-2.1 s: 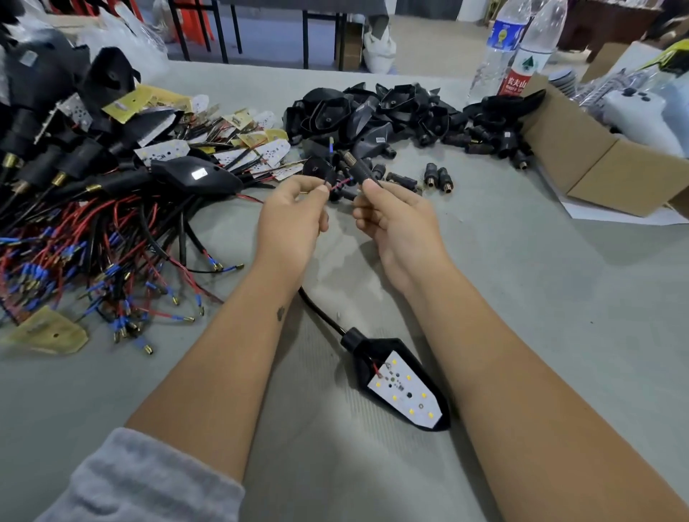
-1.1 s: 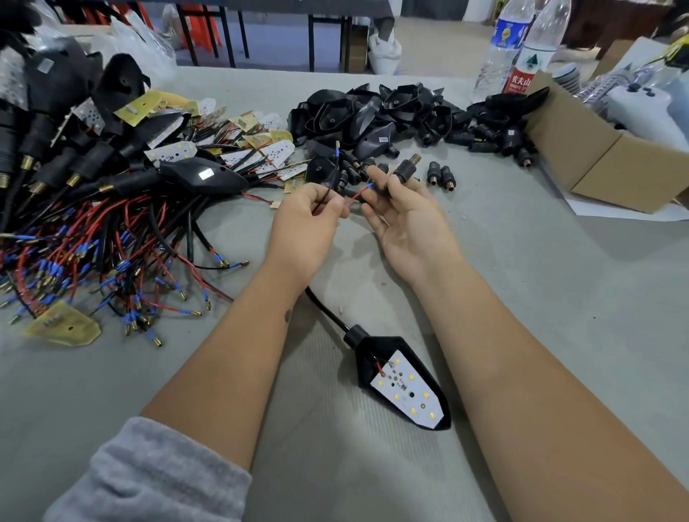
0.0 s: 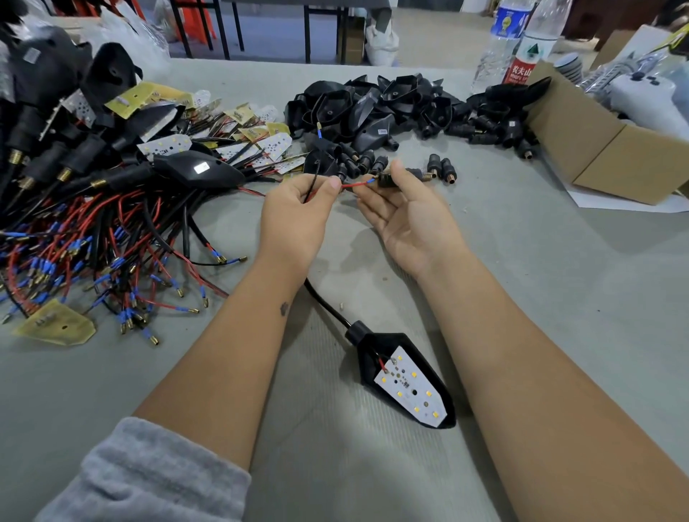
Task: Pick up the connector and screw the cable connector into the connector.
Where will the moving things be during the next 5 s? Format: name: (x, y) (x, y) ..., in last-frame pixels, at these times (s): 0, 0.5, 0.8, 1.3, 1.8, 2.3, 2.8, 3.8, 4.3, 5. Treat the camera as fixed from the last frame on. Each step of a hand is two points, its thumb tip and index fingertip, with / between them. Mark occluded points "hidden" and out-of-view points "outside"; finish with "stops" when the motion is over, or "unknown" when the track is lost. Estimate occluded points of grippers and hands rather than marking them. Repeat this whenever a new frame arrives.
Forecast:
black cylindrical connector with brass thread: (390, 180) (385, 180) (377, 181) (382, 175) (385, 174) (379, 181) (371, 178) (364, 186) (363, 190) (375, 183)
black lamp housing with LED board and cable: (406, 379) (406, 379) (406, 379) (404, 379) (405, 382) (404, 382) (407, 406) (404, 406) (403, 413) (400, 412)
left hand: (336, 178)/(341, 188) (333, 176)/(334, 188) (348, 177)/(343, 179) (344, 175)/(351, 177) (317, 187)/(333, 191) (342, 191)/(346, 187) (346, 201)/(344, 184) (315, 162)/(317, 139) (312, 167)/(317, 154) (328, 181)/(337, 178)
right hand: (388, 163)/(377, 173) (383, 162)/(377, 173) (375, 167)/(367, 174) (381, 157)/(376, 170) (360, 170)/(365, 174) (353, 184)/(355, 175) (359, 179)/(360, 178) (383, 169)/(371, 169) (384, 173)/(373, 174) (396, 172)/(382, 168)

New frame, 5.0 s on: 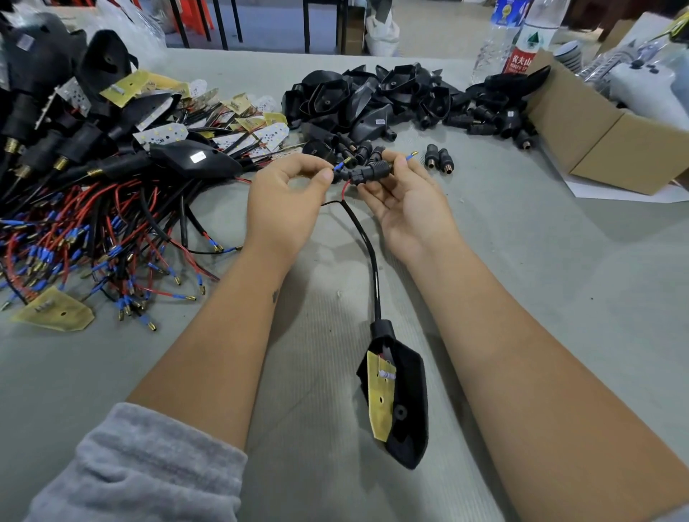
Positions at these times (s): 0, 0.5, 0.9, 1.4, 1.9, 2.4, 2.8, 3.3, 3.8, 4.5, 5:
black cylindrical connector with brass thread: (371, 172) (378, 170) (374, 170) (365, 170) (362, 173) (359, 174) (358, 173) (358, 174) (358, 173) (354, 179) (353, 178)
left hand: (325, 171)/(333, 167) (328, 182)/(340, 174) (328, 184)/(341, 181) (325, 177)/(330, 178) (327, 171)/(332, 179) (331, 168)/(332, 189) (331, 171)/(334, 176) (326, 167)/(336, 182) (337, 172)/(343, 177) (335, 173)/(335, 187) (333, 172)/(336, 183)
right hand: (393, 162)/(378, 158) (398, 163)/(385, 159) (394, 162)/(382, 158) (382, 164)/(371, 157) (362, 177)/(373, 163) (363, 177)/(375, 163) (361, 167)/(376, 169) (362, 173)/(373, 157) (360, 165)/(365, 165) (359, 172)/(367, 166) (357, 172)/(367, 163)

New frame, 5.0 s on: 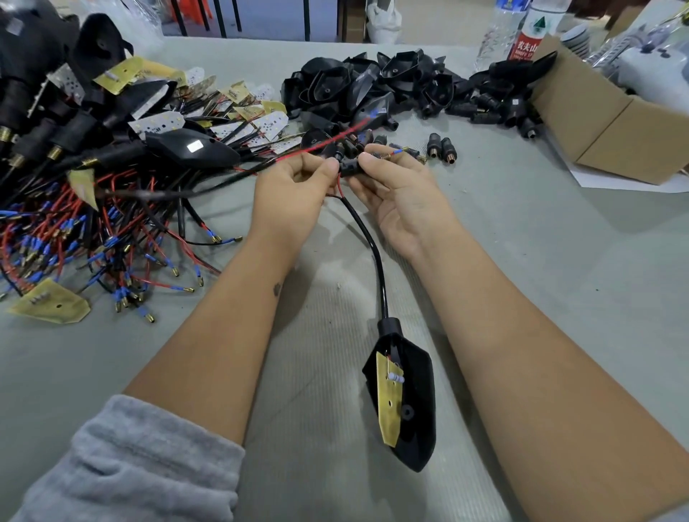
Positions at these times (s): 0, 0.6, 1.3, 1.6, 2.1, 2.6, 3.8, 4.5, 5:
black cylindrical connector with brass thread: (353, 167) (354, 166) (357, 163) (362, 161) (374, 157) (364, 162) (356, 175) (361, 170) (367, 170)
black lamp housing with LED board and cable: (401, 397) (401, 399) (403, 411) (406, 408) (410, 402) (353, 365) (316, 351) (310, 327) (304, 291)
left hand: (333, 161)/(336, 172) (333, 165)/(337, 174) (335, 163)/(342, 175) (349, 181)/(342, 176) (352, 183)/(358, 185) (342, 169)/(348, 173) (334, 183)/(340, 170) (342, 180)/(356, 186) (347, 182)/(364, 202)
right hand: (358, 161)/(367, 152) (361, 160)/(369, 149) (360, 157)/(369, 151) (367, 155)/(377, 149) (382, 148)/(384, 149) (368, 147)/(371, 144) (351, 153)/(355, 162) (362, 157)/(365, 158) (367, 147)/(369, 162)

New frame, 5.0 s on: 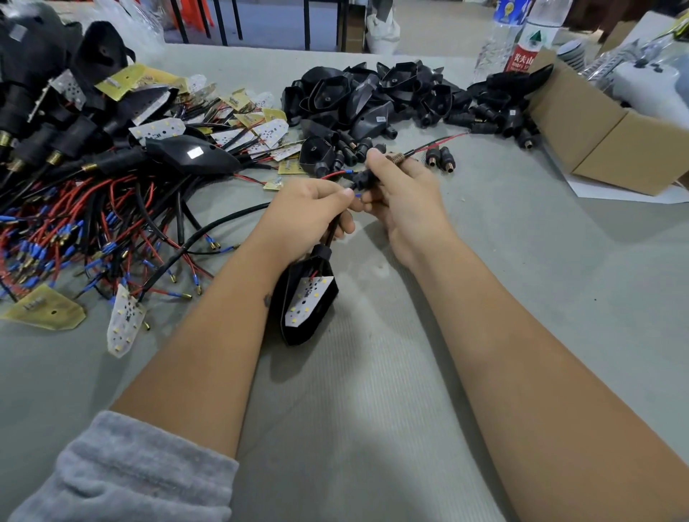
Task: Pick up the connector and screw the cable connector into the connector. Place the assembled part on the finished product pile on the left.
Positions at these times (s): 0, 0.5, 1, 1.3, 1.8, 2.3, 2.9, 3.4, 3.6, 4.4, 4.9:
black cylindrical connector with brass thread: (367, 178) (372, 185) (381, 173) (367, 187) (390, 177) (403, 167) (387, 169) (396, 165) (400, 164) (336, 159) (313, 185)
black lamp housing with LED board and cable: (304, 298) (308, 301) (314, 292) (314, 289) (316, 265) (333, 205) (330, 187) (333, 187) (328, 183) (288, 143) (288, 161)
left hand: (347, 190)/(364, 210) (361, 193)/(372, 214) (361, 197)/(368, 219) (364, 200)/(369, 219) (357, 204)/(364, 229) (359, 188)/(357, 179) (341, 201)/(347, 169) (346, 191)/(352, 186) (340, 199)/(342, 173) (266, 146)/(285, 157) (311, 181)/(319, 195)
right hand: (367, 156)/(369, 170) (359, 155)/(366, 178) (383, 148)/(377, 163) (358, 166)/(364, 175) (383, 152)/(383, 167) (413, 140)/(403, 156) (394, 145)/(390, 159) (408, 143)/(389, 149) (419, 150)/(392, 148) (375, 164)/(377, 166) (331, 186)/(334, 193)

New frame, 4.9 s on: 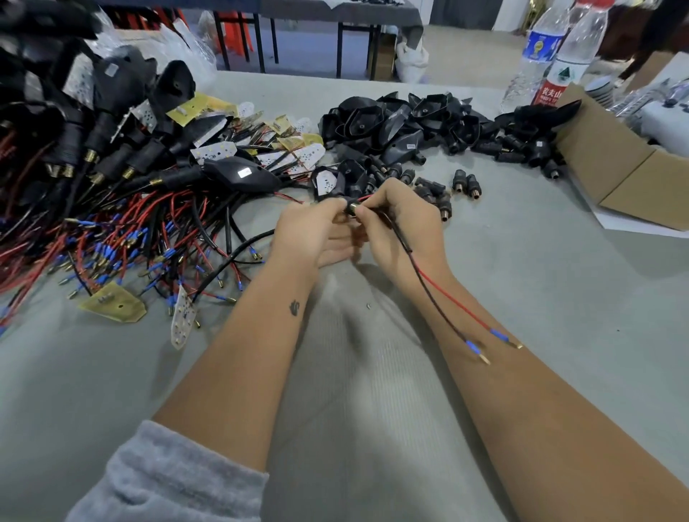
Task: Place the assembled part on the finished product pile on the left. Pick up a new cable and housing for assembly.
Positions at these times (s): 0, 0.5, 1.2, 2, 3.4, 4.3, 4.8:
black cylindrical connector with brass thread: (349, 207) (312, 145) (175, 162) (181, 182) stops
black lamp housing with LED board and cable: (327, 184) (321, 94) (228, 137) stops
black cable with white LED board and red and black leads: (245, 244) (245, 244) (241, 237) (367, 227) (403, 200) (438, 205) (481, 224)
left hand: (346, 202)/(352, 216) (311, 174)/(318, 179) (144, 168)/(151, 180) (386, 207)/(395, 220) (312, 166)/(342, 181) (350, 191)/(355, 195) (361, 204)/(353, 173)
right hand: (364, 208)/(367, 215) (317, 219)/(316, 210) (279, 239)/(255, 213) (407, 187)/(393, 178) (414, 204)/(404, 200) (445, 203)/(438, 162) (410, 188)/(403, 196)

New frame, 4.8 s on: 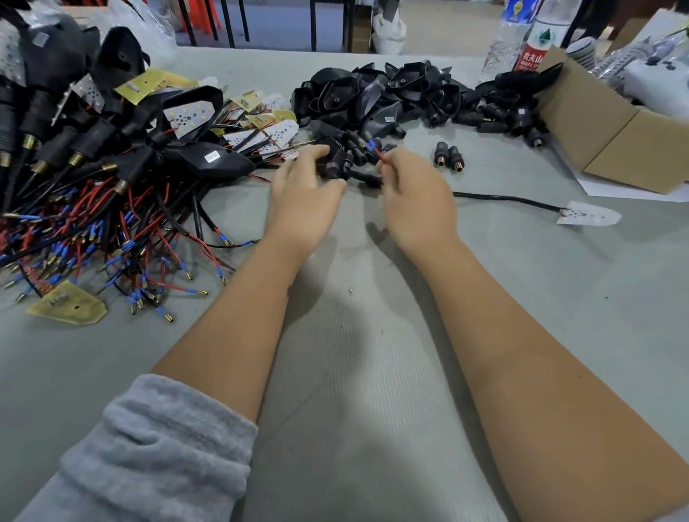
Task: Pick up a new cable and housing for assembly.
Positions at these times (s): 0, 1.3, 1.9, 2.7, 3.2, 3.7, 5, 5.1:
black cable with white LED board and red and black leads: (465, 195) (462, 201) (458, 203) (452, 208) (448, 205) (446, 209) (321, 164) (321, 166)
black plastic lamp housing shell: (331, 156) (347, 183) (353, 178) (351, 183) (356, 182) (354, 177) (357, 184) (356, 183)
left hand: (338, 182)/(328, 149) (333, 197)/(333, 172) (336, 188)/(332, 155) (334, 167)/(345, 169) (304, 152)/(320, 161) (333, 161)/(350, 159) (286, 143)/(326, 142) (282, 142)/(322, 141)
right hand: (389, 161)/(382, 172) (372, 179)/(361, 185) (362, 182)/(351, 185) (359, 183)/(362, 173) (371, 190)/(361, 185) (366, 185)/(356, 179) stops

